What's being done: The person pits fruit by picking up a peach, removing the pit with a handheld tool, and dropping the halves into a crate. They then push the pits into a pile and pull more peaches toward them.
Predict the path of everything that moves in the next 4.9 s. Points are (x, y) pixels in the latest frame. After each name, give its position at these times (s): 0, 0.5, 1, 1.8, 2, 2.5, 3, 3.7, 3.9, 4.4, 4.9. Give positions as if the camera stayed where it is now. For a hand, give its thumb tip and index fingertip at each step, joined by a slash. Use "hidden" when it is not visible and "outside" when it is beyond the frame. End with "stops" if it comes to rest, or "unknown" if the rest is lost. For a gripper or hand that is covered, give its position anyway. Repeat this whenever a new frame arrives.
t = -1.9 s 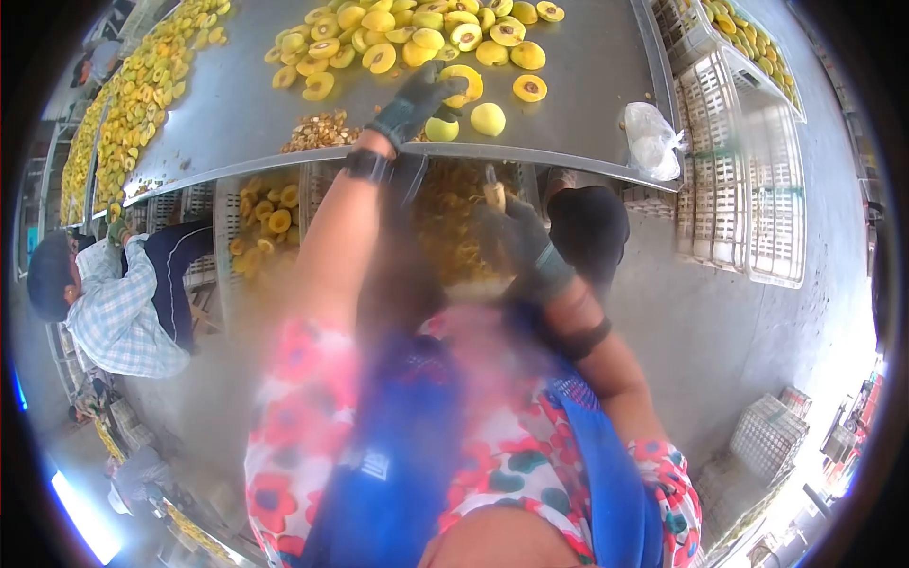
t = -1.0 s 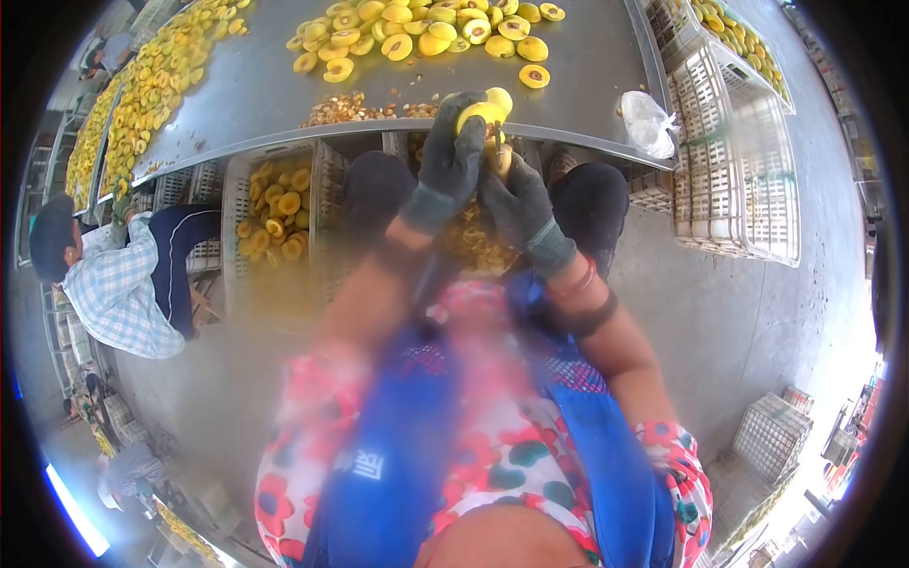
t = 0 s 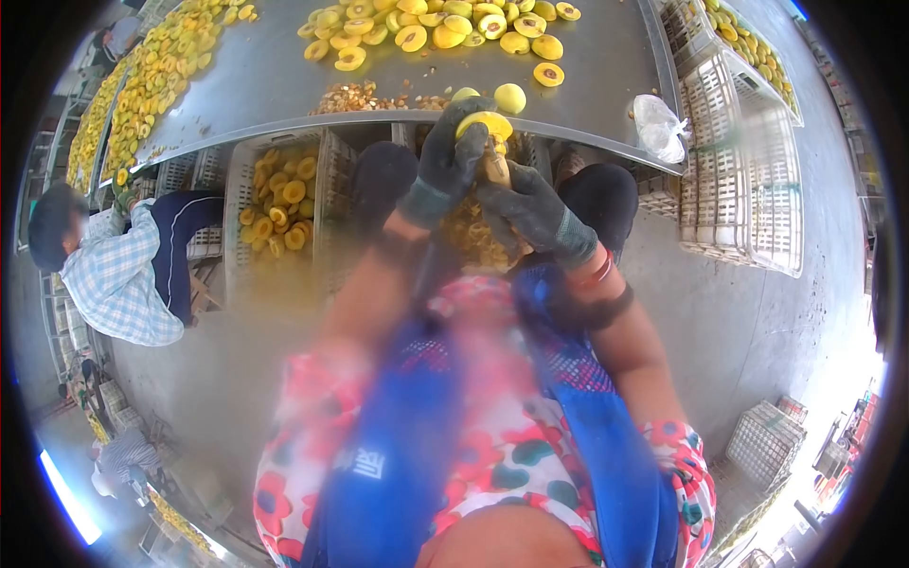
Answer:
wooden-handled pitting tool: (496, 168) (480, 173) (478, 187) (512, 174) (506, 167) (503, 169) (510, 163) (506, 171) (501, 176) (485, 184) (486, 185)
yellow peach half: (484, 129) (480, 132) (248, 174) hidden hidden hidden hidden hidden hidden hidden hidden
greenish-yellow peach half: (466, 97) (466, 97) (466, 97) (475, 84) (473, 98) (481, 116) (488, 126) (495, 138) (492, 145) (489, 149) hidden
left hand: (480, 127)/(489, 108) (449, 117)/(479, 106) (257, 154)/(231, 163) (481, 84)/(478, 76) (460, 108)/(467, 93) (471, 123)/(474, 101) (485, 138)/(484, 114) (492, 142)/(502, 118) (486, 134)/(500, 126) (470, 128)/(490, 135) (258, 167)/(235, 172)
right hand: (483, 191)/(480, 197) (471, 192)/(472, 201) (471, 208)/(477, 213) (500, 191)/(500, 196) (493, 188)/(492, 187) (487, 189)/(483, 182) (496, 180)/(488, 176) (494, 188)/(485, 189) (494, 198)/(488, 208) (480, 206)/(473, 217) (474, 198)/(474, 195)

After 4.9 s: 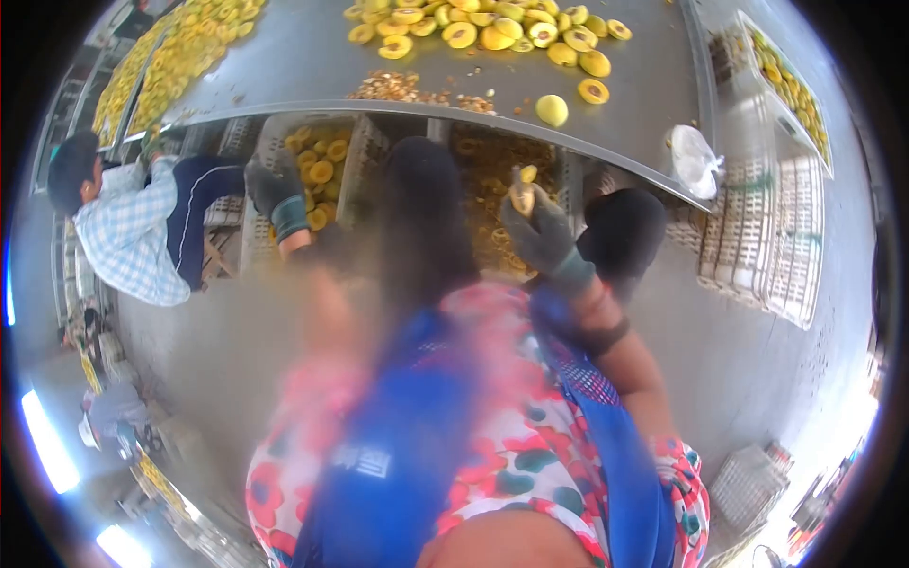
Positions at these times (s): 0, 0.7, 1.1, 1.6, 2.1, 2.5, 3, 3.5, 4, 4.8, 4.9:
wooden-handled pitting tool: (521, 197) (572, 192) (565, 175) (561, 184) (547, 191) (543, 199) (530, 209) (515, 201) (514, 195) (534, 182) (541, 174)
pale yellow peach half: (551, 111) (561, 106) (549, 124) (549, 151) (544, 158) (540, 165) (530, 170) (374, 134) hidden hidden hidden
yellow peach half: (459, 35) (459, 35) (459, 35) (459, 35) (459, 35) (459, 35) (459, 35) (459, 35) (459, 35) (496, 70) (501, 69)
left hand: (290, 145)/(266, 146) (571, 117)/(561, 96) (546, 135)/(552, 115) (549, 152)/(554, 138) (548, 154)/(548, 142) (541, 157)/(547, 149) (532, 174)/(540, 154) (360, 125)/(359, 120) (360, 90)/(337, 78) (505, 68)/(490, 55) (509, 63)/(505, 69)
right hand: (508, 208)/(508, 205) (556, 201)/(554, 199) (546, 190)/(546, 185) (541, 199)/(539, 187) (529, 210)/(523, 204) (532, 218)/(528, 227) (524, 227)/(517, 242) (504, 218)/(502, 223) (505, 213)/(505, 215) (523, 193)/(526, 198) (526, 187)/(529, 190)

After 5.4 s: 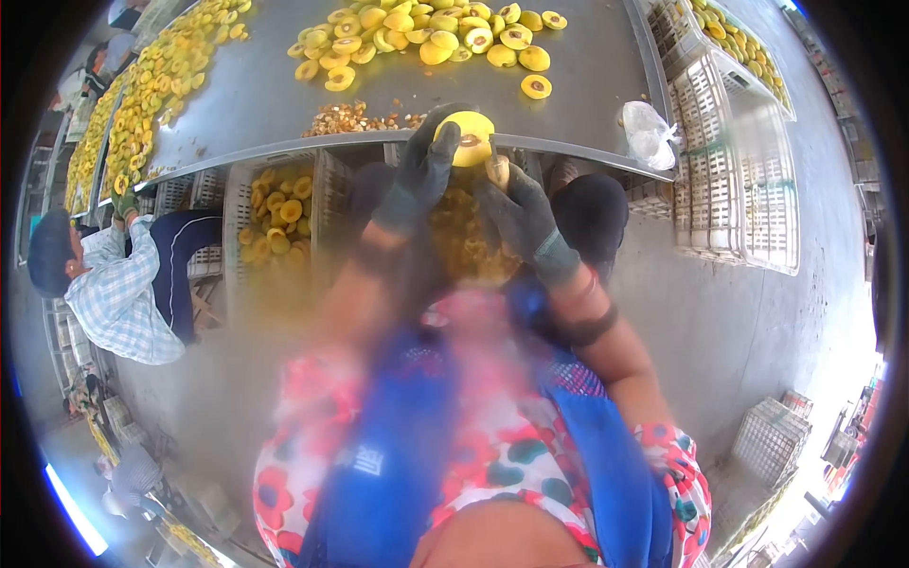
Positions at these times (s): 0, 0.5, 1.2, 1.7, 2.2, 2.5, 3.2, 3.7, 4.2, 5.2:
wooden-handled pitting tool: (497, 169) (495, 186) (486, 196) (478, 204) (470, 214) (442, 203) (447, 194) (466, 177) (459, 166) (490, 215)
yellow peach half: (464, 138) (476, 153) (471, 163) (469, 169) (467, 181) (447, 165) hidden hidden hidden hidden
yellow peach half: (339, 78) (339, 78) (339, 78) (339, 78) (339, 78) (339, 78) (339, 78) (341, 76) (404, 94) (506, 184)
left hand: (465, 131)/(467, 113) (483, 163)/(471, 127) (470, 171)/(470, 139) (469, 174)/(471, 143) (458, 178)/(477, 155) (427, 166)/(435, 146) (281, 156)/(255, 155) (350, 77)/(331, 73) (404, 93)/(416, 82) (497, 158)/(520, 169)
right hand: (479, 193)/(475, 181) (482, 207)/(473, 208) (481, 219)/(470, 224) (470, 224)/(467, 233) (468, 233)/(467, 247) (438, 222)/(436, 230) (442, 213)/(444, 221) (460, 196)/(465, 203) (447, 186)/(451, 182) (478, 238)/(474, 244)

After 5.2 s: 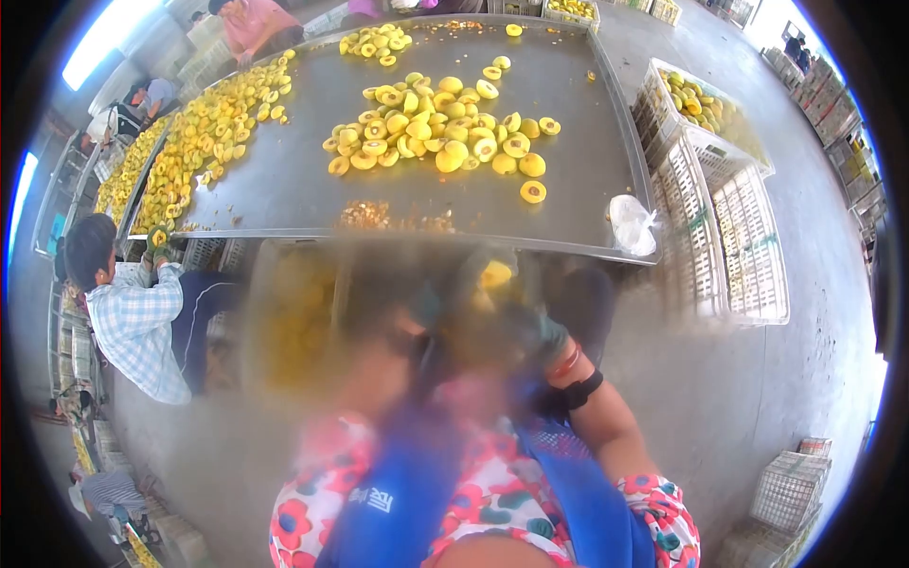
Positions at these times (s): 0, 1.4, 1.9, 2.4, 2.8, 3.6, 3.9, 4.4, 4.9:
wooden-handled pitting tool: (484, 301) (591, 138) (525, 127) (457, 65) (475, 100) (547, 122) (580, 135) (555, 194) (492, 324)
pile of peach halves: (433, 128) (433, 128) (446, 148) (458, 171) (464, 178) (487, 187) (468, 184) stops
yellow peach half: hidden hidden hidden hidden hidden hidden hidden (451, 263) (446, 294)
left hand: (488, 254)/(508, 263) (335, 139)/(321, 136) (394, 123)/(396, 113) (409, 91)/(404, 80) (452, 112)/(449, 101) (488, 134)/(486, 110) (471, 140)/(466, 123) (409, 247)/(452, 241) (421, 294)/(444, 262)
right hand: (474, 319)/(472, 325) (586, 144)/(595, 135) (526, 131)/(529, 124) (462, 73)/(454, 66) (477, 107)/(473, 98) (545, 148)/(548, 151) (568, 137)/(568, 128) (535, 278)/(538, 262) (484, 338)/(494, 317)

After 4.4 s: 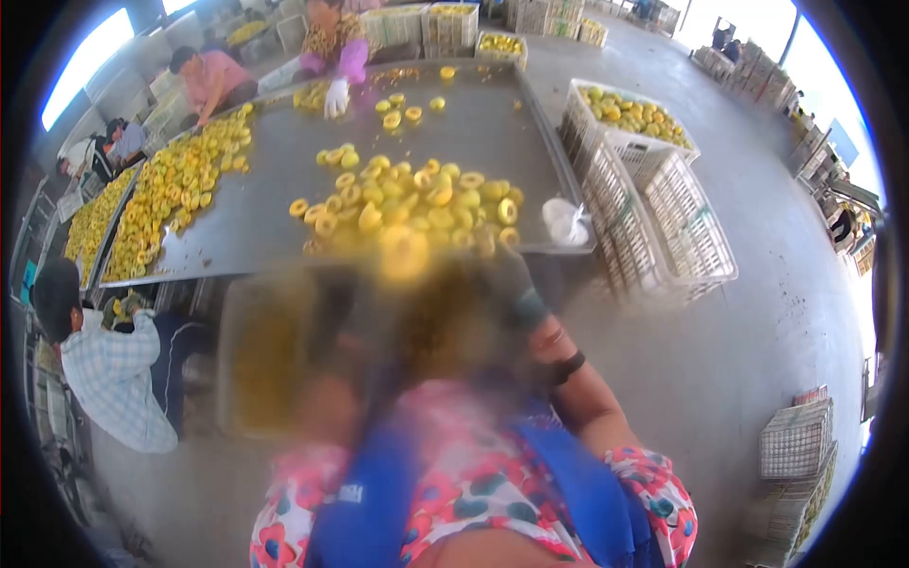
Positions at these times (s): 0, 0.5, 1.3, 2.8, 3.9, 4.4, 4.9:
wooden-handled pitting tool: (485, 197) (440, 293) (433, 292) (415, 323) (419, 297) (443, 301) (414, 292)
yellow peach half: (402, 256) (398, 270) (416, 270) (409, 296) hidden hidden hidden
left hand: (366, 244)/(401, 238) (379, 269)/(395, 247) (401, 269)/(414, 254) (389, 275)/(413, 279) (302, 264)/(289, 249) (338, 246)/(339, 231) (365, 245)/(359, 229)
right hand: (474, 261)/(475, 249) (435, 306)/(441, 286) (423, 310)/(428, 296) (412, 345)/(411, 345) (415, 313)/(414, 314) (437, 315)/(437, 318) (408, 309)/(409, 303)

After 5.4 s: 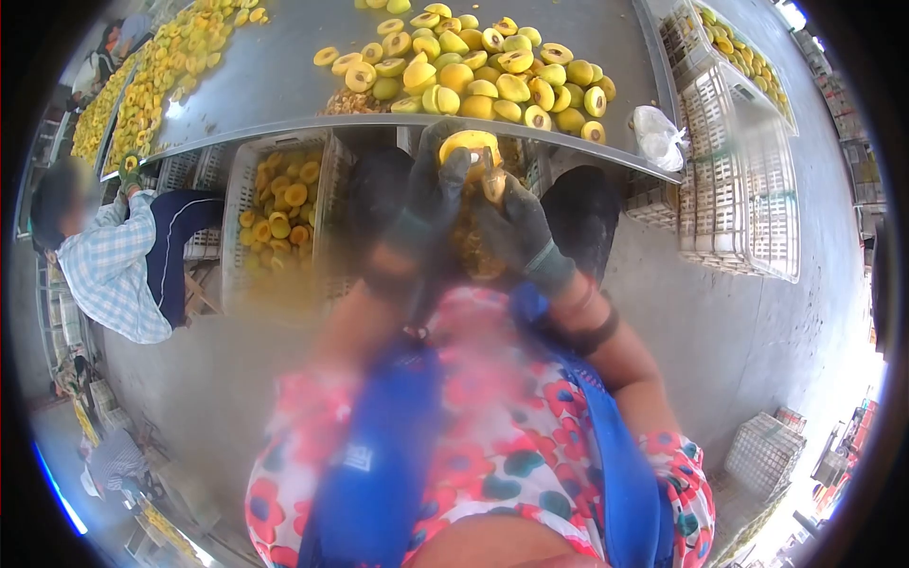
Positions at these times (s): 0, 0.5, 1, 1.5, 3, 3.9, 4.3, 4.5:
wooden-handled pitting tool: (493, 183) (484, 200) (476, 206) (489, 198) (530, 170) (496, 190) (488, 191) (483, 204)
yellow peach half: (470, 152) (476, 167) (335, 150) hidden hidden hidden hidden hidden
orange-yellow peach half: hidden hidden hidden hidden (484, 142) (479, 151) (481, 152) (483, 168)
left hand: (463, 153)/(467, 137) (470, 164)/(475, 142) (350, 157)/(329, 148) (405, 81)/(387, 60) (486, 154)/(465, 106) (468, 163)/(471, 123) (465, 150)/(480, 135) (463, 144)/(484, 150)
right hand: (472, 203)/(482, 188) (475, 218)/(473, 222) (470, 222)/(470, 230) (482, 213)/(478, 220) (505, 191)/(514, 172) (479, 203)/(470, 204) (470, 198)/(465, 196) (468, 221)/(466, 224)

